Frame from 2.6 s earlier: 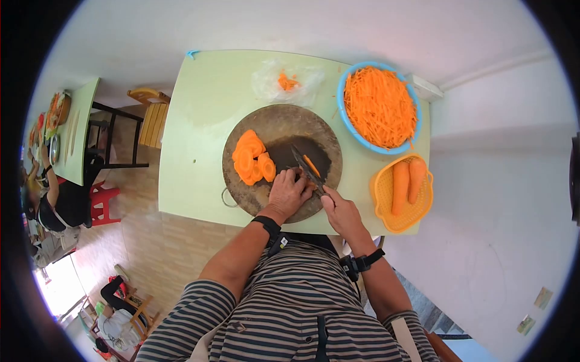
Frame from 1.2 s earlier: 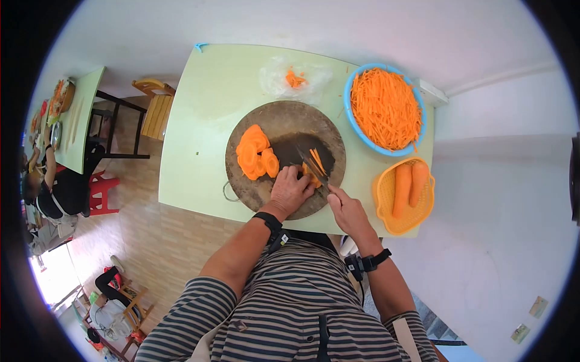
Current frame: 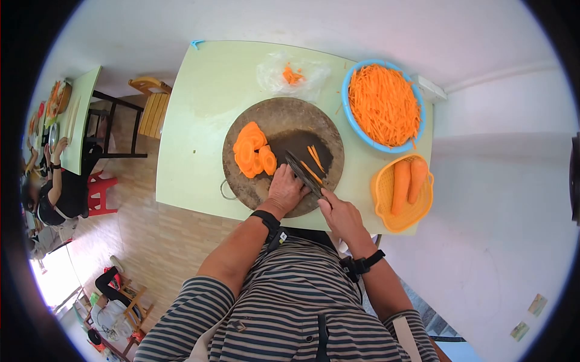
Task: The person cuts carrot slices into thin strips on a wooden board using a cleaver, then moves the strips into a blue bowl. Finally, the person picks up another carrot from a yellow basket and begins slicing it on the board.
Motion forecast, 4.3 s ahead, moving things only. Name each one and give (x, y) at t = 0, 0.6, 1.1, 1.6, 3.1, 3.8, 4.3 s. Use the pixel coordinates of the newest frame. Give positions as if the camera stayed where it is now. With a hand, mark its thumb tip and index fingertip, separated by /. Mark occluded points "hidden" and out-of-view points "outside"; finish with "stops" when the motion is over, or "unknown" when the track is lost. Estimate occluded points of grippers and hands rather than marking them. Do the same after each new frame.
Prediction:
right hand: (320, 202)/(324, 192) (330, 204)/(331, 196) (328, 211)/(330, 202) (323, 203)/(326, 195) (323, 202)/(325, 195) (328, 208)/(329, 201) (321, 192)/(322, 187)

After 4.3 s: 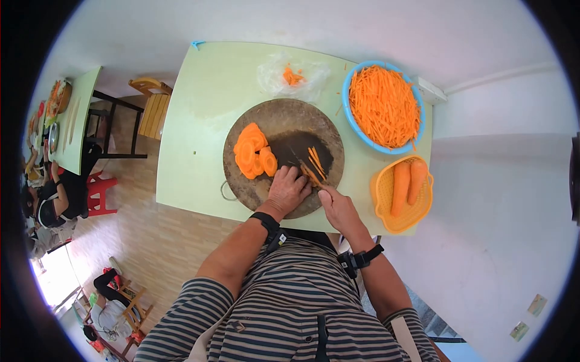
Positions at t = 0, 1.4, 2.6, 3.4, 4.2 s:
steel cleaver: (306, 169) (310, 180) (309, 172) (309, 178) (308, 182)
right hand: (321, 193)/(322, 188) (326, 208)/(327, 201) (326, 198)/(326, 192) (322, 201)/(324, 195) (323, 209)/(325, 202)

